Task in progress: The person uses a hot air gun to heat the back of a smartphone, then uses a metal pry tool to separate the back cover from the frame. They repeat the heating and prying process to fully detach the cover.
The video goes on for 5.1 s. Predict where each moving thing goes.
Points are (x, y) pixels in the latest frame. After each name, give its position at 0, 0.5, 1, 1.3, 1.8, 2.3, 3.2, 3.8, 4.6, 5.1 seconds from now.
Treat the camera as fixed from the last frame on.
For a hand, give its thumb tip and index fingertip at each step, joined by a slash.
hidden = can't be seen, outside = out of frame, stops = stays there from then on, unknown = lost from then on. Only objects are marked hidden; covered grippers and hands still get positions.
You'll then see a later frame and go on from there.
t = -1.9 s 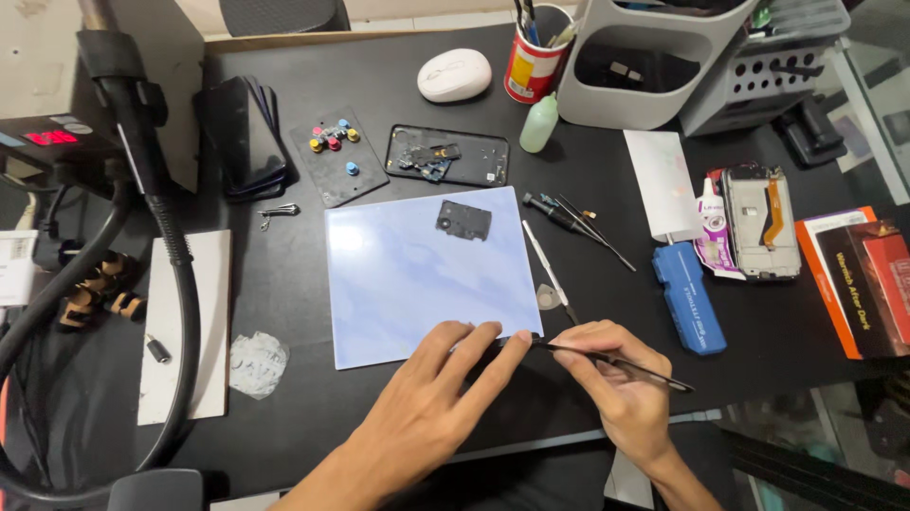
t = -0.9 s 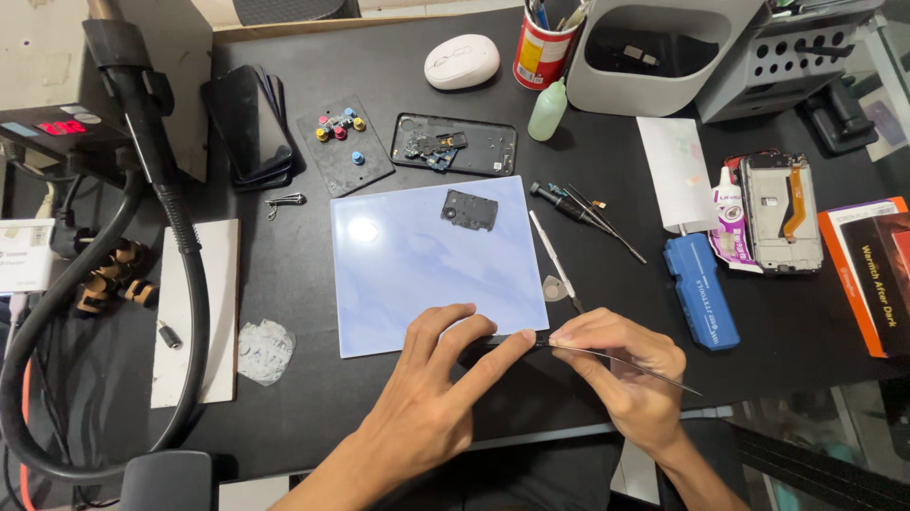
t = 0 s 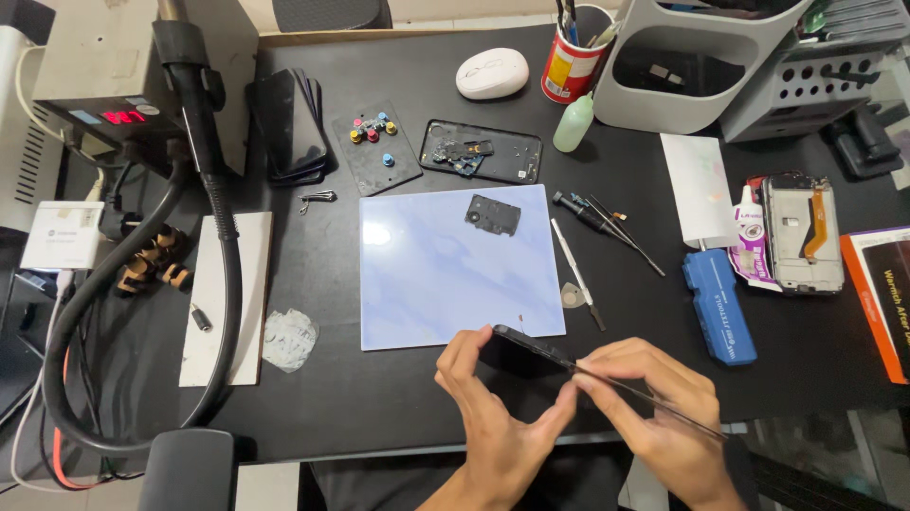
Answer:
black smartphone: (523, 362) (498, 346) (460, 289) (460, 293) (453, 290) (452, 290) (451, 287) (447, 282) (449, 287) (454, 296)
flat metal pry tool: (647, 400) (628, 397) (564, 341) (547, 338) (532, 337) (529, 335) (531, 328) (539, 327) (528, 330) (518, 317)
left hand: (569, 385)/(484, 330) (547, 361)/(459, 314) (497, 311)/(425, 260) (492, 317)/(430, 267) (489, 316)/(425, 263) (489, 318)/(420, 261) (487, 317)/(425, 257) (479, 306)/(413, 251) (482, 313)/(418, 256) (489, 322)/(427, 265)
right hand: (581, 385)/(589, 369) (559, 379)/(565, 361) (519, 325)/(523, 308) (508, 321)/(510, 307) (497, 309)/(492, 288) (490, 315)/(480, 288) (493, 306)/(486, 284) (493, 299)/(497, 287) (489, 305)/(484, 286) (480, 300)/(482, 284)

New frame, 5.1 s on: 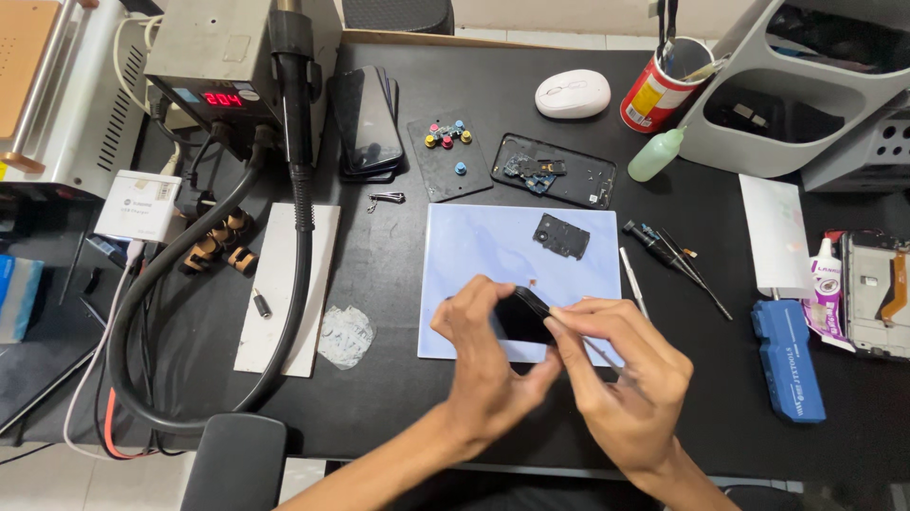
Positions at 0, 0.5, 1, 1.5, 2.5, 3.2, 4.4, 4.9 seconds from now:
black smartphone: (519, 317) (519, 322) (475, 304) (452, 312) (468, 318) stops
flat metal pry tool: (600, 352) (607, 346) (603, 301) (564, 315) (565, 313) (562, 310) (573, 317) (573, 317)
black hot air gun with hose: (294, 85) (294, 85) (294, 85) (294, 85) (241, 52) (390, 91) (519, 254) (459, 229)
left hand: (552, 347)/(500, 283) (558, 353)/(526, 292) (509, 347)/(539, 280) (495, 359)/(520, 294) (247, 132)/(245, 98) (397, 133)/(398, 89) (515, 232)/(551, 197) (454, 191)/(484, 202)
right hand: (557, 328)/(563, 313) (561, 324)/(566, 307) (594, 304)/(585, 283) (546, 333)/(552, 298) (540, 328)/(548, 296) (553, 329)/(553, 289) (607, 288)/(596, 263) (605, 289)/(592, 265)

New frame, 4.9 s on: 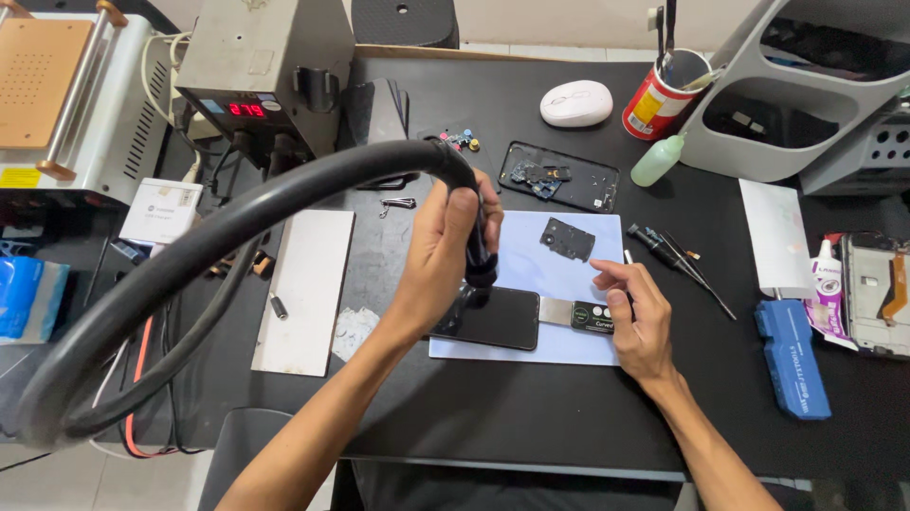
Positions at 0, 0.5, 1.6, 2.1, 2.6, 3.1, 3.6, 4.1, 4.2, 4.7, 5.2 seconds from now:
black hot air gun with hose: (472, 224) (419, 222) (501, 254) (499, 255) (422, 237) (363, 215) (416, 237) (470, 266) (477, 268) (486, 280) (454, 266)
left hand: (464, 192)/(492, 203) (403, 172)/(426, 205) (549, 248)/(520, 249) (545, 247)/(522, 247) (458, 184)/(438, 230) (395, 154)/(381, 204) (467, 194)/(435, 239) (531, 244)/(494, 286) (539, 250)/(503, 290) (529, 244)/(513, 290) (497, 216)/(478, 263)

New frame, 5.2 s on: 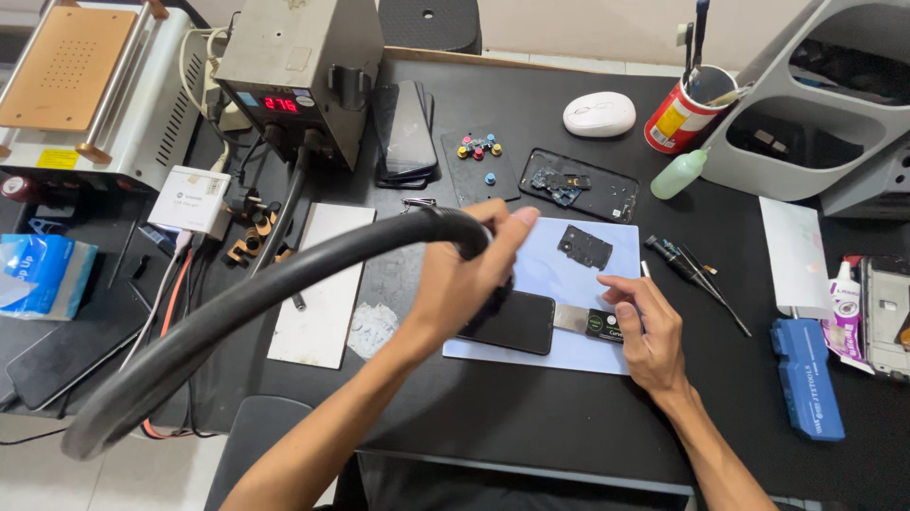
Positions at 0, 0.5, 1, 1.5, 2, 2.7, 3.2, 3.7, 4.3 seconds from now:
black hot air gun with hose: (483, 263) (432, 225) (427, 234) (484, 264) (524, 295) (498, 274) (469, 254) stops
left hand: (528, 217)/(505, 262) (472, 175)/(448, 224) (471, 187)/(440, 231) (540, 251)/(504, 288) (583, 282)/(553, 317) (548, 243)/(523, 285) (522, 220)/(495, 264) (519, 220)/(491, 261) (527, 230)/(491, 267)

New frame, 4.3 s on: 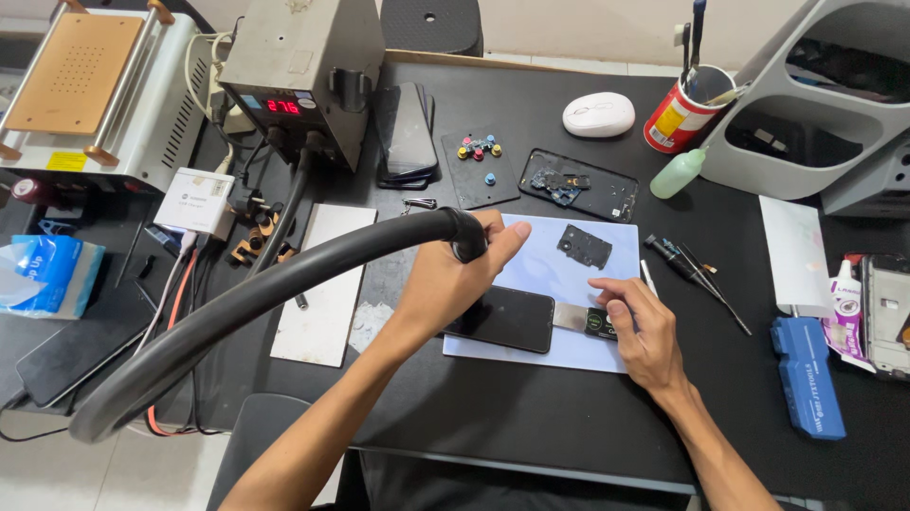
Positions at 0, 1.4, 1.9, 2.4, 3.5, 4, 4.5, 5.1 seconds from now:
black hot air gun with hose: (469, 250) (506, 289) (492, 280) (453, 263) (462, 258) (496, 270) (478, 262) (459, 251)
left hand: (525, 228)/(489, 265) (567, 273)/(537, 312) (560, 274)/(518, 314) (519, 267)/(457, 289) (527, 256)/(479, 290) (551, 256)/(519, 291) (535, 245)/(500, 279) (517, 232)/(480, 269)

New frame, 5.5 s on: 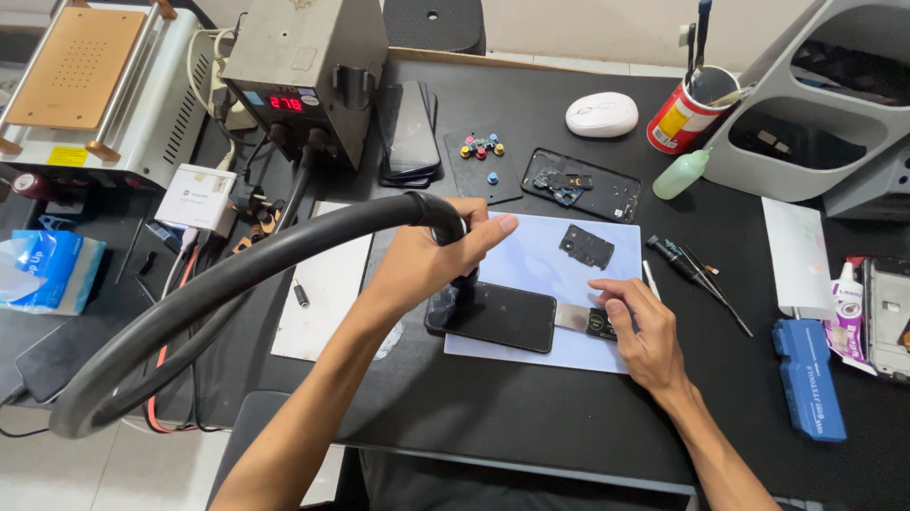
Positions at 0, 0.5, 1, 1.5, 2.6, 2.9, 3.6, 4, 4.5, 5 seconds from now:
black hot air gun with hose: (454, 244) (442, 238) (454, 244) (467, 251) (480, 257) (482, 259) (467, 250) (470, 257) (484, 269) (498, 279)
left hand: (510, 223)/(470, 259) (499, 218)/(459, 255) (511, 225)/(473, 259) (525, 234)/(488, 270) (542, 246)/(501, 285) (545, 250)/(501, 288) (531, 240)/(483, 279) (536, 251)/(484, 286) (553, 272)/(494, 302) (569, 283)/(513, 315)

